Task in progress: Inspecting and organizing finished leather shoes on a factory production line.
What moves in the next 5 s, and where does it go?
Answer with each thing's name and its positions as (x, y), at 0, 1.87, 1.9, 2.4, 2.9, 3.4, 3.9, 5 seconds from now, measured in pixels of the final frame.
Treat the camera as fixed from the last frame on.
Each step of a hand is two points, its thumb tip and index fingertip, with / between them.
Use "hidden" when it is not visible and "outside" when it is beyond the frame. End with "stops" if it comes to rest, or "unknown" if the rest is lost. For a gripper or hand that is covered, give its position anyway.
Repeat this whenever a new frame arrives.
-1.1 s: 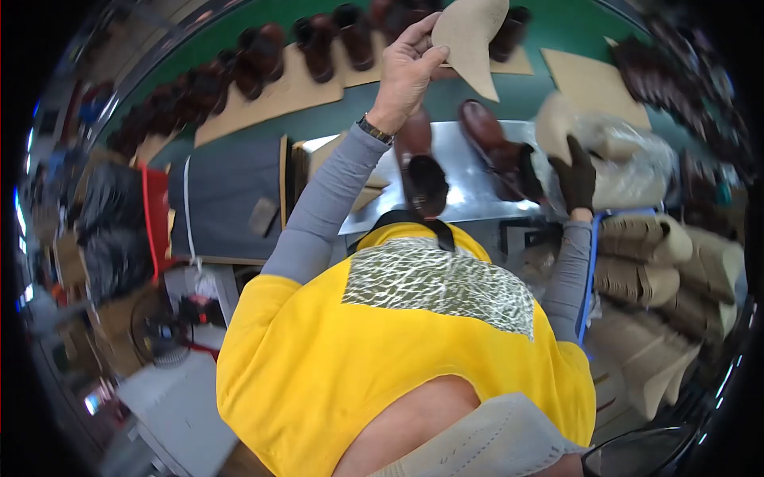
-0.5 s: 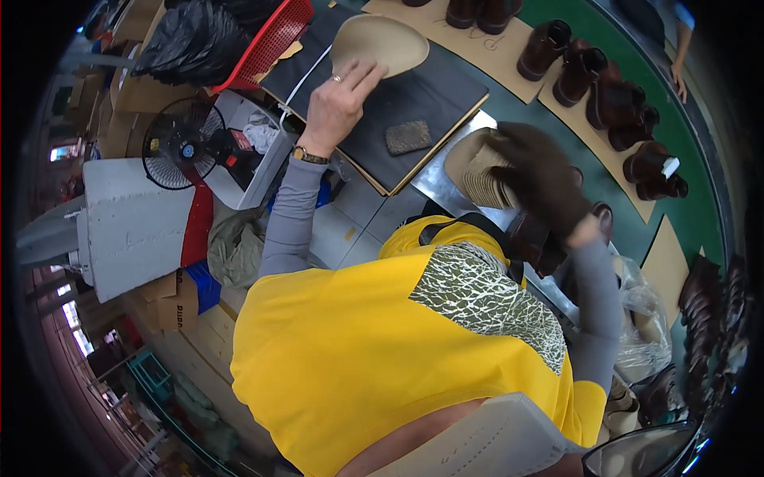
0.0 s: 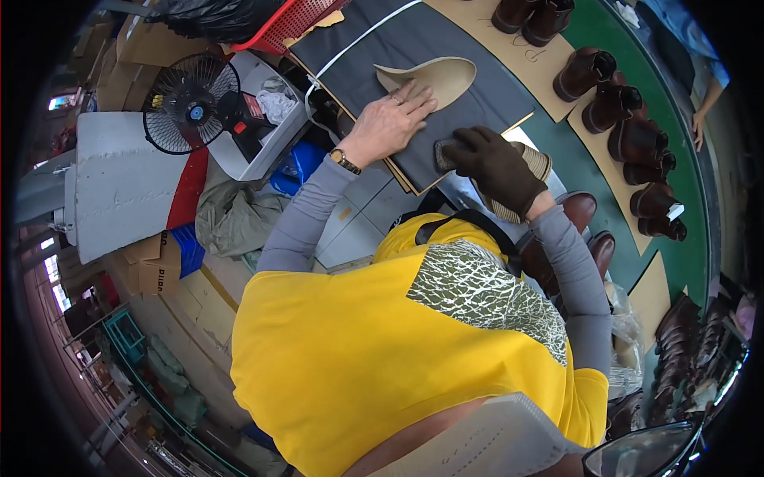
black tissue paper sheet: (412, 72) (639, 199) (640, 205) (650, 285) (681, 245) (695, 236) (690, 264) (690, 264)
small grey block: (449, 154) (456, 138) stops
left hand: (412, 123)/(434, 101) (622, 192)/(646, 160) (629, 198)/(665, 174) (670, 298)/(736, 243) (706, 179)/(711, 151) (696, 267)/(715, 191) (673, 309)/(707, 232) (692, 229)/(704, 193)
right hand: (465, 166)/(448, 147) (631, 204)/(638, 192) (628, 210)/(636, 200) (640, 277)/(671, 253) (570, 247)/(590, 218) (660, 266)/(678, 251) (643, 284)/(674, 263) (653, 325)/(699, 268)

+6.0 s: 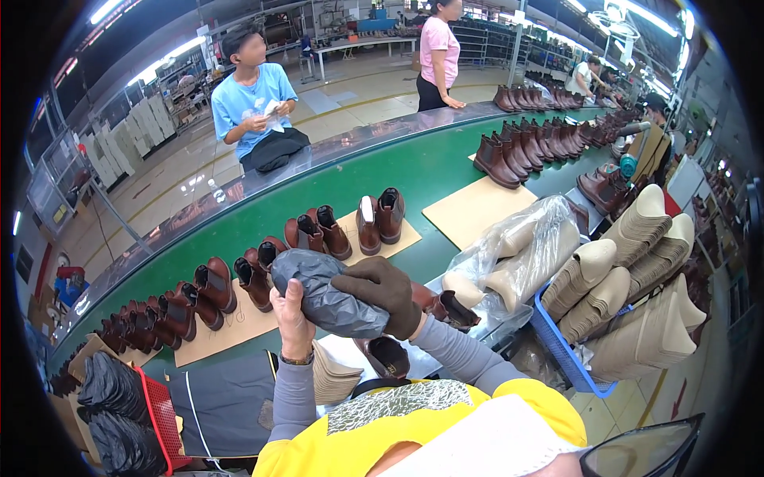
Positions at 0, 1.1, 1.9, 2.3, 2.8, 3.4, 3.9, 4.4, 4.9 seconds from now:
black tissue paper sheet: (326, 292) (344, 248) (353, 270) (388, 269) (480, 307) hidden hidden hidden hidden
brown leather ankle boot: (445, 308) (445, 308) (445, 308) (445, 308) (419, 302) (422, 299) (385, 296) (354, 319) (351, 341)
left hand: (291, 280)/(294, 258) (302, 233)/(303, 223) (350, 264)/(304, 244) (377, 257)/(362, 254) (436, 336)/(448, 325) (427, 339)/(439, 310) (323, 324)/(307, 231) (294, 389)/(245, 279) (310, 420)/(250, 330)
right hand: (345, 306)/(335, 281) (391, 273)/(387, 252) (384, 279)/(377, 275) (403, 290)/(404, 275) (491, 289)/(495, 288) (436, 308)/(441, 305) (404, 337)/(400, 308) (370, 332)/(362, 302) (383, 360)/(370, 331)

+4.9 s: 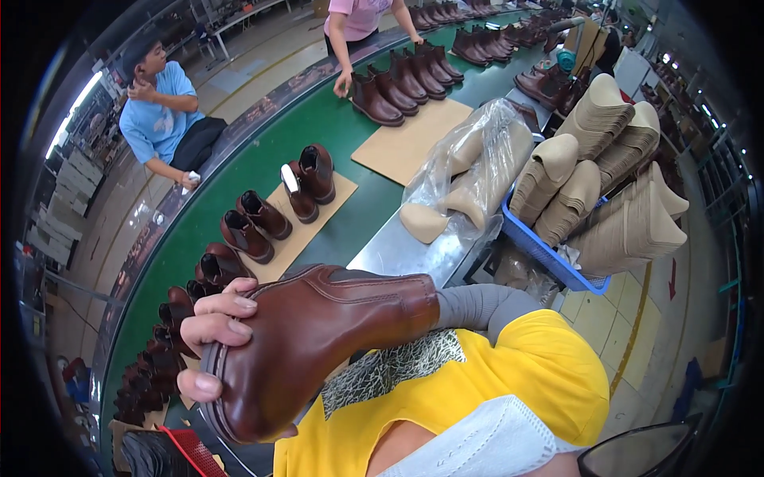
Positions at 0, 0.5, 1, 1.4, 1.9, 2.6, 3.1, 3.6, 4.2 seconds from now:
brown leather ankle boot: (313, 340) (293, 299) (342, 262) (380, 267) (391, 272) (390, 272) (388, 268) (384, 268) (379, 273)
brown leather ankle boot: (352, 317) (352, 317) (352, 317) (345, 308) (355, 293) (357, 289) (361, 287) (361, 290) (355, 296)
left hand: (311, 440)/(198, 388) (237, 369)/(179, 268) (288, 293)/(244, 245) (361, 311)/(342, 295) (388, 274)/(369, 258) (390, 280)/(384, 274) (397, 284)/(380, 266) (364, 290)/(362, 280) (359, 298)/(361, 292)
right hand: (363, 330)/(338, 306) (361, 322)/(333, 305) (376, 279)/(366, 248) (386, 288)/(388, 281) (411, 267)/(404, 248) (404, 278)/(394, 268) (407, 278)/(403, 260) (416, 313)/(396, 297) (402, 340)/(390, 330)

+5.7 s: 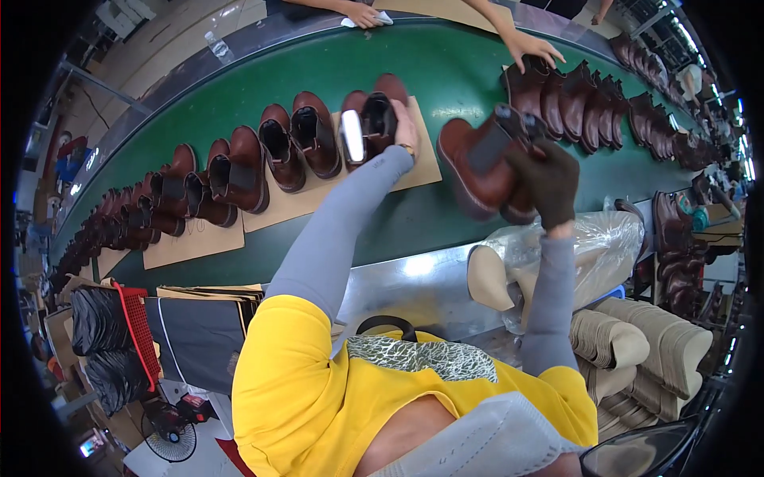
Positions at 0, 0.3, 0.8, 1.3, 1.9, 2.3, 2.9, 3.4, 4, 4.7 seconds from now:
brown leather ankle boot: (525, 179) (469, 104) (465, 115) stops
brown leather ankle boot: (477, 165) (439, 117) stops
pair of brown leather boots: (532, 93) (532, 93) (545, 92) (531, 95) (565, 109) (559, 147) (404, 301) (408, 291) (407, 294) (505, 144)
left hand: (416, 136)/(413, 118) (411, 154)/(410, 139) (397, 293)/(394, 262) (381, 305)/(369, 280) (372, 315)/(364, 288) (362, 320)/(357, 292) (395, 326)/(396, 299) (389, 304)/(392, 295) (396, 305)/(396, 281) (393, 309)/(381, 275)
right hand: (517, 156)/(531, 162) (457, 146)/(467, 139) (532, 73)/(549, 68) (538, 64)/(547, 65) (584, 80)/(586, 79) (590, 129)/(586, 122) (446, 321)/(437, 307) (437, 298)/(435, 288) (407, 370)/(409, 346) (513, 125)/(516, 121)

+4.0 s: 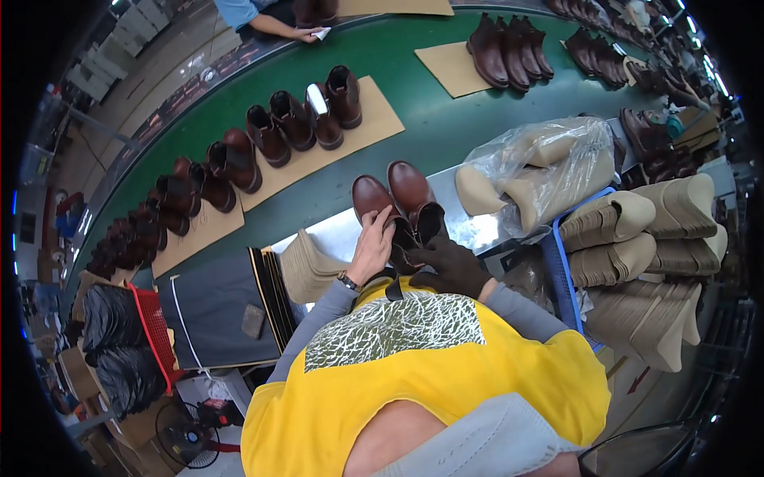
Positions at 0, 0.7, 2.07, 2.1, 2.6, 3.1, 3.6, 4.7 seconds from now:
pair of brown leather boots: (400, 215) (447, 75) (356, 61) stops
pair of brown leather boots: (498, 54) (498, 54) (522, 61) (516, 61) (504, 70) (387, 237) (398, 222) (400, 219)
left hand: (392, 227)/(387, 207) (396, 253)/(377, 224) (388, 267)/(376, 240) (388, 266)/(375, 239) (381, 187)/(371, 167) (372, 220)/(374, 212) (382, 219)/(382, 211) (393, 205)/(385, 207)
right hand: (417, 281)/(412, 255) (444, 54)/(447, 53) (506, 37)/(516, 40) (506, 36)/(517, 37) (512, 39)/(510, 37) (412, 233)/(391, 227) (429, 213)/(424, 203) (431, 205)/(426, 200)

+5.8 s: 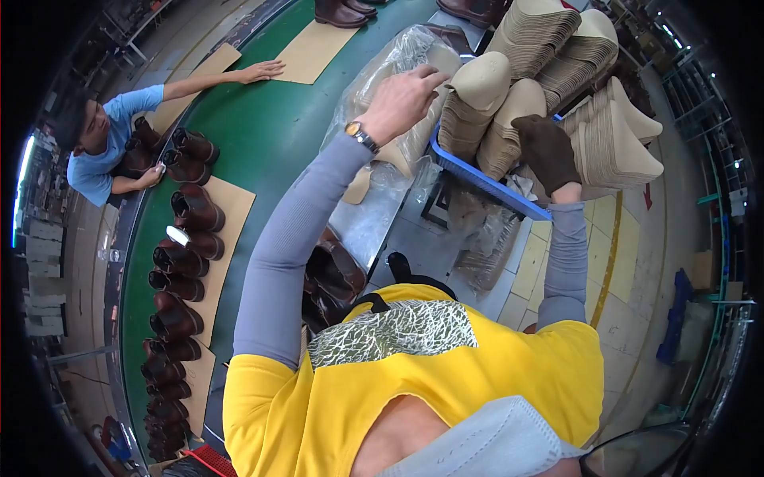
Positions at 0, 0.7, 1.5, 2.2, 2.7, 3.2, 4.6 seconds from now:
beige molded shoe insert: (480, 79) (363, 38) (189, 337) (235, 431) (249, 419) (225, 424) hidden
black tissue paper sheet: (250, 422) (250, 422) (250, 422) (250, 422) (250, 427) (254, 418) (234, 302)
small grey block: (272, 411) (272, 411) (272, 411) (272, 419) (267, 410) (269, 430) (249, 438)
left hand: (437, 94)/(445, 81) (306, 48)/(316, 40) (221, 352)/(196, 326) (259, 437)/(246, 431) (283, 418)/(264, 420) (238, 433)/(235, 433) (208, 318)/(169, 316)
right hand: (524, 132)/(516, 126) (541, 123)/(537, 104) (227, 265)/(210, 251) (273, 411)/(260, 422) (270, 399)/(266, 411) (265, 424)/(253, 430) (227, 318)/(209, 300)

